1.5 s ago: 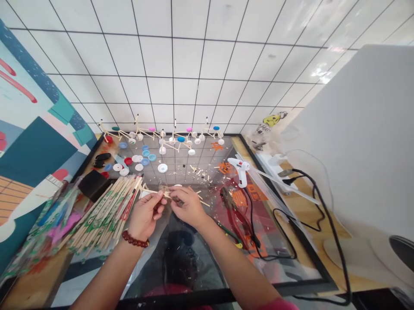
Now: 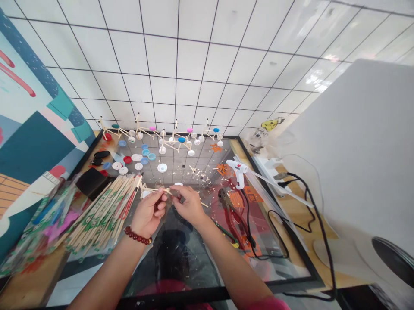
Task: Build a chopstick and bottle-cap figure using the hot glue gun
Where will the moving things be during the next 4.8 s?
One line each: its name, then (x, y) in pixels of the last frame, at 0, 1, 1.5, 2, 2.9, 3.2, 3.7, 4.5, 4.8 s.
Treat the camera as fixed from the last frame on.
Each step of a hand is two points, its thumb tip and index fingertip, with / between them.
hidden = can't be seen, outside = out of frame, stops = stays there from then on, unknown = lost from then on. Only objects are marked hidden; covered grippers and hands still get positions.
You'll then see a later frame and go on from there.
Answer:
left hand: (163, 190)/(164, 192) (119, 200)/(114, 195) (151, 199)/(143, 182) unknown
right hand: (175, 198)/(167, 189) (187, 191)/(184, 184) (176, 196)/(173, 189) (176, 196)/(173, 188) (203, 189)/(196, 190) (178, 201)/(186, 189) (181, 201)/(183, 188) stops

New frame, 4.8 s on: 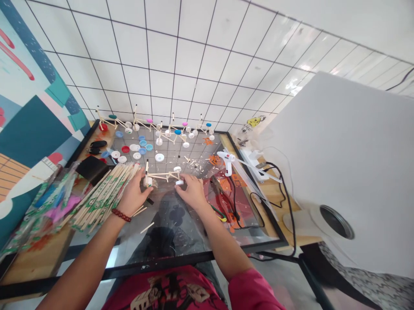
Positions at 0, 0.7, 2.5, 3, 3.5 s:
left hand: (152, 186)/(146, 168) (133, 188)/(131, 175) outside outside (133, 178)/(128, 169)
right hand: (177, 186)/(178, 177) (196, 177)/(192, 171) outside/(298, 305) outside/(365, 274) unknown

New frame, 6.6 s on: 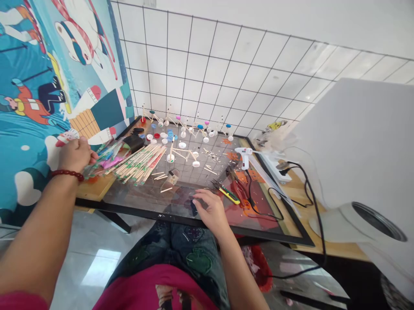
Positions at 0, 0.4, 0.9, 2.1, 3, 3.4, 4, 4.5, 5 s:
small plastic bag of blue clay: hidden hidden hidden (132, 194) (182, 196) (187, 196) (198, 200) (200, 197) (197, 209)
left hand: (92, 144)/(96, 152) (104, 148)/(104, 146) (110, 147)/(103, 153) (137, 176)/(140, 186) (186, 194)/(185, 190) (186, 192)/(181, 183) (195, 207)/(194, 215) (195, 205)/(195, 205) (196, 207)/(190, 205)
right hand: (195, 200)/(191, 199) (195, 199)/(191, 199) (195, 201)/(190, 201) (178, 188)/(172, 185) (202, 188)/(195, 189) (194, 204)/(193, 207) (193, 212)/(197, 222) (200, 209)/(200, 220) (196, 214)/(195, 191)

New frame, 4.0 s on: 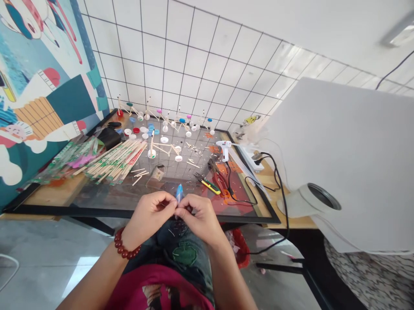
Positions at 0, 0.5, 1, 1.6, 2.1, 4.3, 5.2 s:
small plastic bag of blue clay: (179, 195) (181, 192) (178, 203) (177, 206) (180, 208) (177, 202) (171, 202)
left hand: (176, 202)/(176, 210) (176, 200)/(177, 200) (177, 201)/(171, 201) (173, 206)/(176, 199) (172, 204)/(172, 208) unknown
right hand: (174, 208)/(179, 216) (181, 203)/(182, 215) (179, 209)/(177, 186) (181, 206)/(176, 205) (173, 211)/(173, 205) (181, 206)/(182, 194) (188, 201)/(173, 198)

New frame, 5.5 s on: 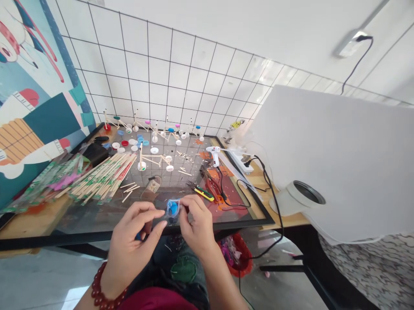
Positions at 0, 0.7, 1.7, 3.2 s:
small plastic bag of blue clay: (169, 211) (167, 212) (170, 217) (167, 223)
left hand: (163, 218)/(165, 214) (165, 217)/(169, 216) (165, 219)/(171, 214) (174, 215)/(174, 221)
right hand: (184, 207)/(175, 205) (182, 211)/(174, 208) (182, 209)/(175, 213) (179, 215)/(177, 222)

